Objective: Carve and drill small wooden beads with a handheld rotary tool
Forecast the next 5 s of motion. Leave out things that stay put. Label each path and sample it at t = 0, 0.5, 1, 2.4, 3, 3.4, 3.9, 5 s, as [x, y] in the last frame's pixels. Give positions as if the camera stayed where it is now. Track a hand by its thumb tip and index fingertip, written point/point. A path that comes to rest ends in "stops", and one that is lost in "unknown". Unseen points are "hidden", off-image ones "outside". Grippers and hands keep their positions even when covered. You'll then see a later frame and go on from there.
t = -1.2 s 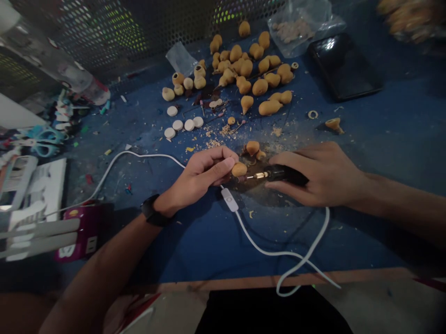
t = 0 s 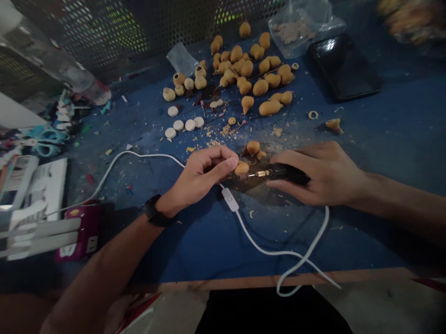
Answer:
black handheld rotary tool: [282, 172] [282, 169] [281, 171] [282, 172] [281, 172] [280, 175] [281, 172] [254, 228]
small tan gourd-shaped bead: [241, 169] [240, 167] [241, 167] [241, 167] [242, 168] [245, 171] [243, 169] [244, 153]
left hand: [244, 161]/[237, 172] [243, 158]/[236, 171] [243, 159]/[235, 171] [242, 157]/[236, 170] [243, 157]/[238, 171] [247, 162]/[239, 173] [246, 159]/[238, 171] [239, 152]/[235, 157]
right hand: [268, 180]/[268, 168] [269, 179]/[269, 167] [268, 180]/[268, 167] [268, 179]/[268, 167] [268, 182]/[266, 167] [266, 183]/[270, 171] [267, 181]/[269, 169] [250, 230]/[228, 205]

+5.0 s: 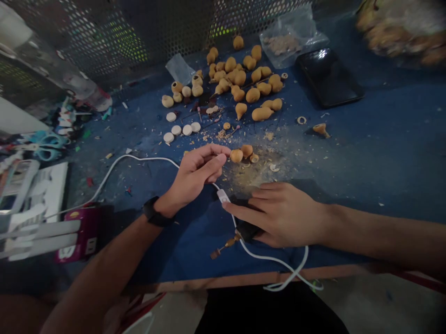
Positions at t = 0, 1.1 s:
black handheld rotary tool: [248, 227] [282, 140]
small tan gourd-shaped bead: [236, 156] [205, 142]
left hand: [232, 156]/[229, 160] [207, 135]/[197, 147]
right hand: [245, 230]/[223, 205] [277, 142]/[270, 126]

